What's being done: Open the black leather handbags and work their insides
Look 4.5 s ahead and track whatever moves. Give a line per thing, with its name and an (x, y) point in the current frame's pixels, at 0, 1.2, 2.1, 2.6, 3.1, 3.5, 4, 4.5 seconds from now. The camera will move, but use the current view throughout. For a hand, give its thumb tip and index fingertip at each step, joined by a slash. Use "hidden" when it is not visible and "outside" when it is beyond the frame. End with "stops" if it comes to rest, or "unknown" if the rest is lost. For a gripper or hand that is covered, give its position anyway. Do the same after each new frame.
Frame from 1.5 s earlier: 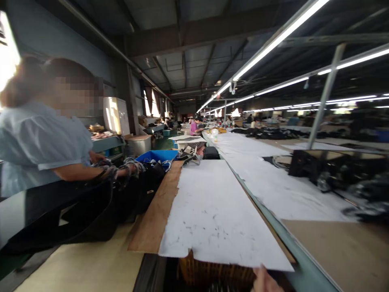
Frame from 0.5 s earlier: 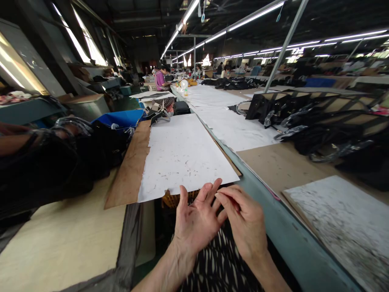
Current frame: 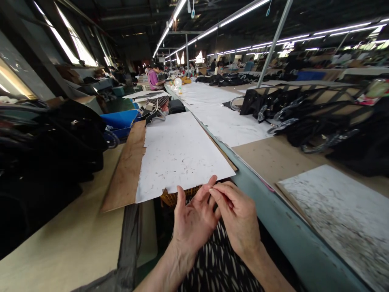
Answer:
left hand: (183, 186)/(209, 186) (188, 187)/(212, 186) (171, 190)/(215, 182) unknown
right hand: (216, 192)/(209, 192) (231, 190)/(236, 207) (203, 212)/(194, 205) (186, 227)/(175, 217) (188, 224)/(179, 219) (188, 227)/(181, 218) (191, 228)/(182, 225) (183, 231)/(177, 218)

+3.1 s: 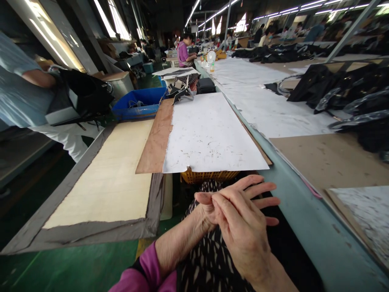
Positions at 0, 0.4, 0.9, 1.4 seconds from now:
left hand: (211, 194)/(260, 178) (203, 201)/(258, 179) (209, 205)/(259, 177) (207, 204)/(264, 182)
right hand: (221, 204)/(211, 196) (221, 207)/(214, 197) (226, 209)/(216, 204) (216, 209)/(209, 196)

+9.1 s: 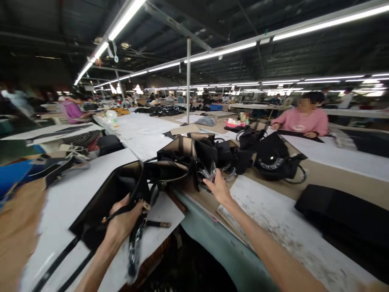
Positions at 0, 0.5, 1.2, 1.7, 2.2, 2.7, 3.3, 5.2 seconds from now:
black leather handbag with plastic-wrapped handles: (112, 204) (131, 197) (149, 191) (131, 185) (112, 205) (127, 205) (136, 203) (146, 212)
black leather handbag with tan lining: (175, 161) (176, 161) (194, 154) (183, 153) (176, 155) (187, 153) stops
right hand: (207, 181)/(212, 173) (185, 178)/(186, 177) (218, 170)/(219, 171) (179, 180)/(174, 173) (175, 171)/(178, 165) (155, 234)/(156, 207) (171, 214)/(168, 198) (143, 186)/(141, 183)

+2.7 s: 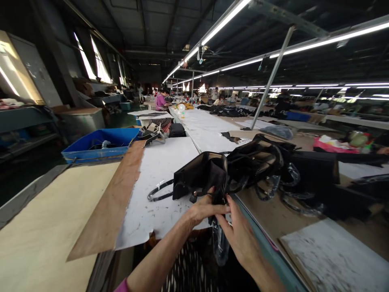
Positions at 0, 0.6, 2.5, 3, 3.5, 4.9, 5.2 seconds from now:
black leather handbag with plastic-wrapped handles: (202, 178) (206, 180) (214, 192) (218, 190) (223, 189) (218, 197) (217, 196)
left hand: (229, 210)/(225, 191) (177, 188)/(182, 174) (191, 215)/(186, 228) (196, 210)/(189, 224) (211, 179)/(206, 170) (199, 167)/(212, 158) (204, 167)/(213, 163)
right hand: (221, 213)/(224, 193) (234, 206)/(231, 191) (212, 171)/(209, 167) unknown

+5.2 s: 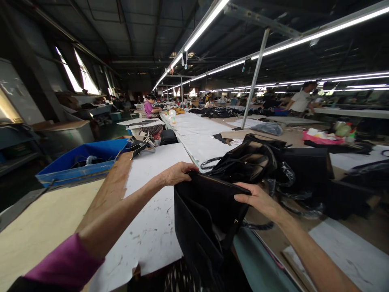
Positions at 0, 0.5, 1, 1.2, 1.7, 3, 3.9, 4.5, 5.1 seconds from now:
black leather handbag with plastic-wrapped handles: (207, 215) (206, 218) (203, 216) (203, 216) (204, 216) (201, 216) (207, 219) (196, 217) (187, 218)
left hand: (189, 181)/(200, 174) (193, 181)/(197, 175) (195, 179)/(197, 176) (195, 179)/(197, 177) (195, 180)/(198, 177) (194, 177)/(192, 165) (173, 246)/(154, 210) (165, 221)/(171, 207) (156, 220)/(166, 207)
right hand: (235, 197)/(227, 186) (237, 196)/(230, 187) (238, 193)/(235, 187) (238, 191)/(235, 187) (230, 186)/(228, 184) (195, 174)/(195, 175) (203, 171)/(205, 173) (214, 178)/(216, 182) (219, 179)/(220, 183)

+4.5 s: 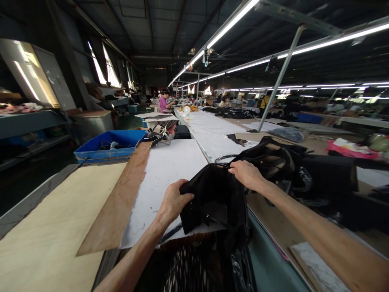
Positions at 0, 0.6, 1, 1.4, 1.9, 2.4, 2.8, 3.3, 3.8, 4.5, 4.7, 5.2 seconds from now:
black leather handbag with plastic-wrapped handles: (214, 199) (205, 198) (206, 199) (208, 199) (209, 201) (213, 196) (214, 197) (214, 197) (219, 189) (217, 188) stops
left hand: (189, 196)/(193, 187) (183, 193)/(189, 186) (183, 184)/(190, 183) (184, 184)/(190, 185) (184, 186)/(191, 187) (188, 183)/(195, 179) (190, 182)/(197, 177) (203, 179)/(203, 176) (212, 173)/(215, 169) (218, 176)/(222, 165) (217, 175)/(221, 166) (213, 176)/(216, 165)
right hand: (231, 170)/(233, 173) (236, 171)/(236, 175) (236, 171)/(237, 176) (238, 171)/(237, 176) (239, 172)/(239, 176) (244, 174)/(244, 179) (246, 173)/(247, 179) (246, 173)/(247, 179) (248, 174)/(250, 181) (250, 173)/(252, 181) (250, 173)/(253, 180) (246, 176)/(243, 173)

